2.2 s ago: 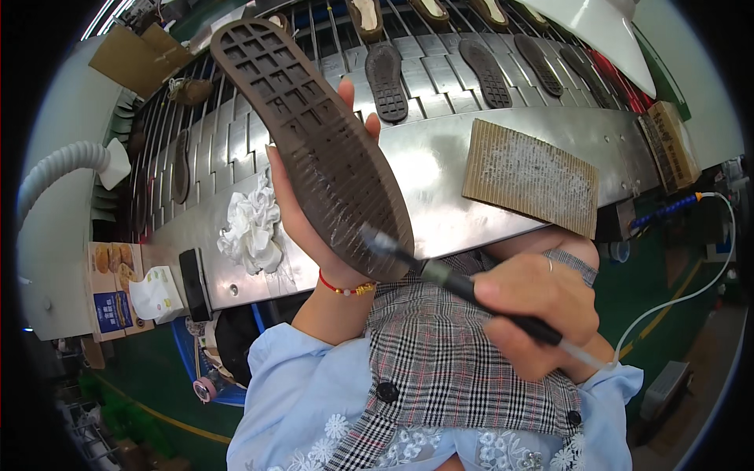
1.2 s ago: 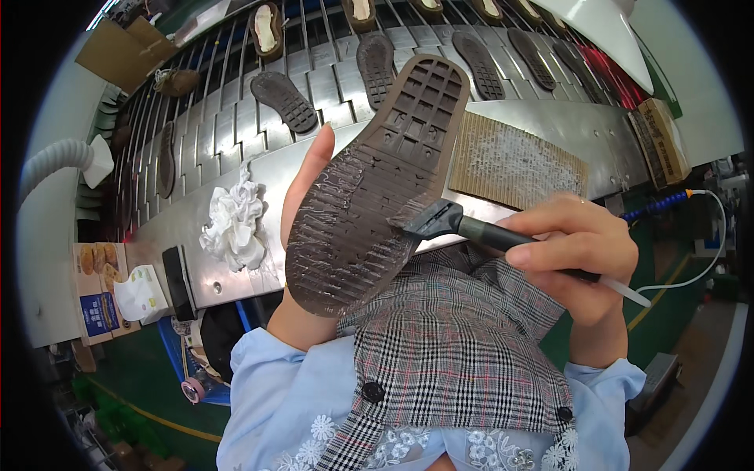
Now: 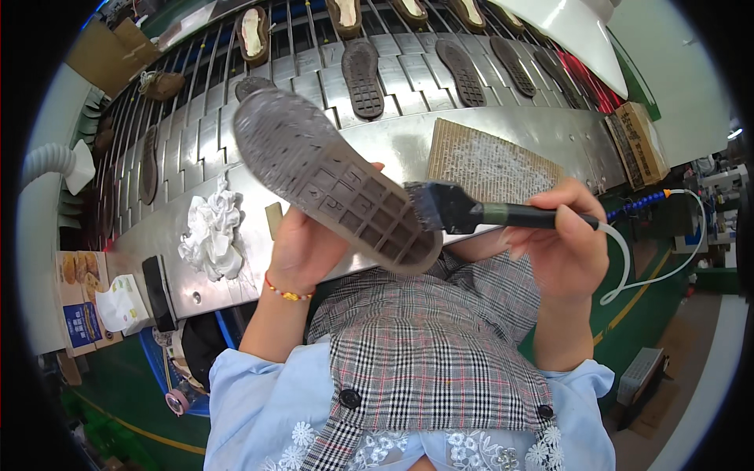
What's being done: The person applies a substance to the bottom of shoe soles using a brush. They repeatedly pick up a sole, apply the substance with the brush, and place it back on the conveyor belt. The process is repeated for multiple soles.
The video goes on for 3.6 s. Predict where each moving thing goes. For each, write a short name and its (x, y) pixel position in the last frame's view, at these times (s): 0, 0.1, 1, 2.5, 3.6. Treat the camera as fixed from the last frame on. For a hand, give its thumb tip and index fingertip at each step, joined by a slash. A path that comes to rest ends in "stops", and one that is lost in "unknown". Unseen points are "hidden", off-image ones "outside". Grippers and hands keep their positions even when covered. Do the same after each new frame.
black glue brush with tube: (501, 214) (475, 218) (417, 300) (457, 331) (491, 292)
dark brown shoe sole: (332, 179) (347, 195) (280, 153) (377, 197) (397, 225)
left hand: (305, 178)/(349, 160) (333, 189)/(376, 172) (259, 172)/(321, 110) (325, 146)/(406, 139) (301, 170)/(398, 172)
right hand: (567, 216)/(536, 198) (543, 210)/(512, 203) (433, 342)/(431, 312) (489, 362)/(482, 347) (529, 326)/(528, 324)

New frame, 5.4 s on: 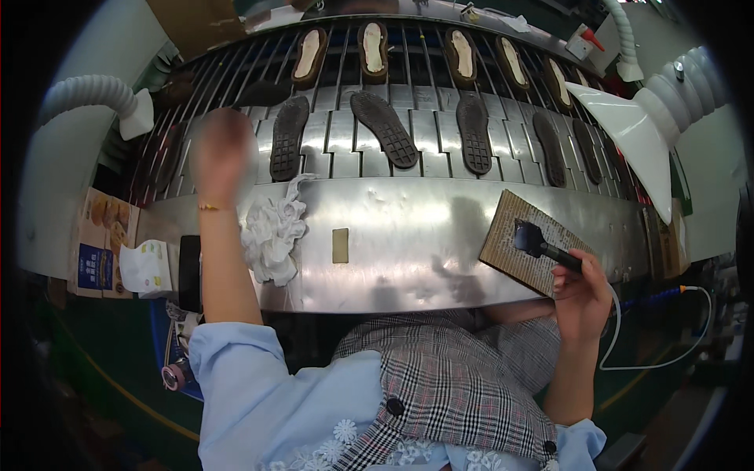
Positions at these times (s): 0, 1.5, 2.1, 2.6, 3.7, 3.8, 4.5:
black glue brush with tube: (554, 252) (472, 372) (484, 346) (507, 370) (581, 327) (591, 324) (492, 312)
dark brown shoe sole: hidden (378, 193) (443, 230) (453, 257) (455, 271) (454, 270) (430, 273)
left hand: (218, 119)/(232, 111) (348, 220)/(397, 149) (409, 186)/(469, 177) (405, 196)/(473, 210) (383, 223)/(452, 236) (386, 227)/(451, 239) (415, 267)/(458, 251)
right hand: (589, 263)/(571, 249) (488, 388)/(503, 368) (501, 392)/(497, 376) (530, 385)/(524, 378) (613, 357)/(608, 334) (627, 356)/(621, 331) (532, 307)/(505, 303)

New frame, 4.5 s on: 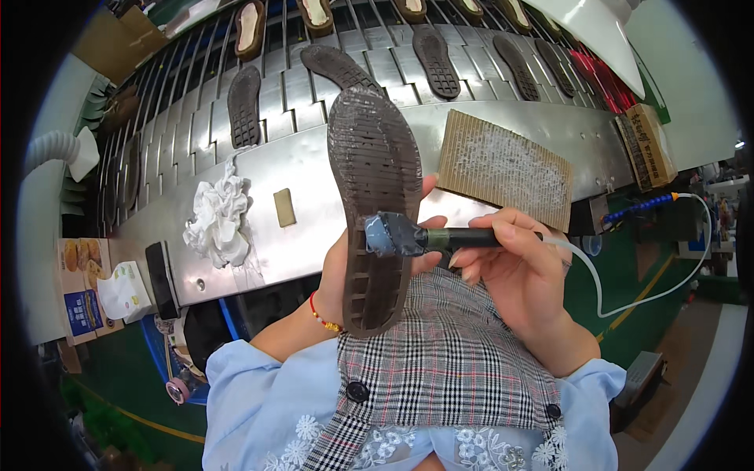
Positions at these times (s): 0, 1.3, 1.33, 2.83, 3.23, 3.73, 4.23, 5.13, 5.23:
black glue brush with tube: (459, 238) (435, 291) (432, 286) (483, 329) (500, 317) (544, 262) (450, 232) (430, 209) (408, 256)
dark brown shoe sole: (376, 206) (295, 153) (294, 152) (389, 211) (391, 215) (387, 220) (359, 161) (372, 165) (365, 165)
left hand: (361, 204)/(409, 177) (262, 147)/(302, 88) (261, 146)/(301, 87) (329, 148)/(418, 163) (303, 156)/(401, 169) (292, 164)/(398, 171) (310, 180)/(347, 154) (323, 170)/(357, 143) (307, 158)/(356, 140)
right hand: (508, 224)/(473, 224) (464, 325)/(461, 292) (459, 329)/(454, 300) (516, 355)/(508, 346) (536, 337)/(530, 334) (581, 309)/(565, 294) (479, 255)/(473, 226) (472, 233)/(453, 218) (456, 244)/(440, 230)

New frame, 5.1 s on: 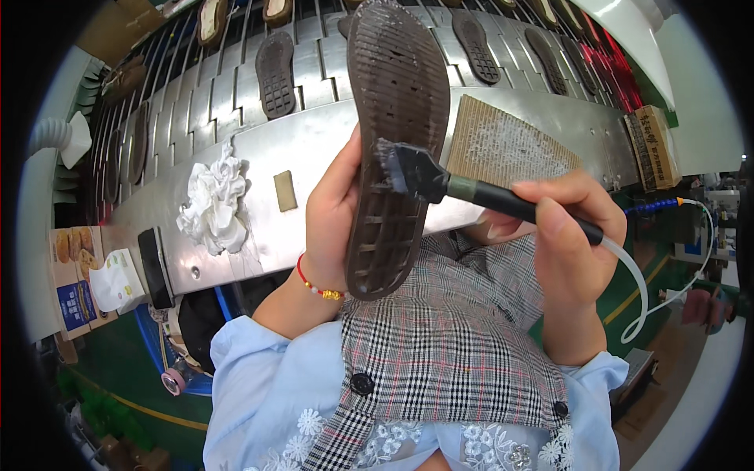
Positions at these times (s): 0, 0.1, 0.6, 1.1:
black glue brush with tube: (485, 195) (456, 245) (531, 135) (506, 158)
dark brown shoe sole: (395, 147) (387, 147) (200, 110) (200, 110)
left hand: (350, 148)/(387, 122) (332, 135)/(388, 118) (147, 117)/(158, 121) (161, 262)/(139, 257)
right hand: (529, 224)/(508, 206) (510, 235)/(490, 218) (568, 160)/(549, 144) (525, 175)/(506, 165)

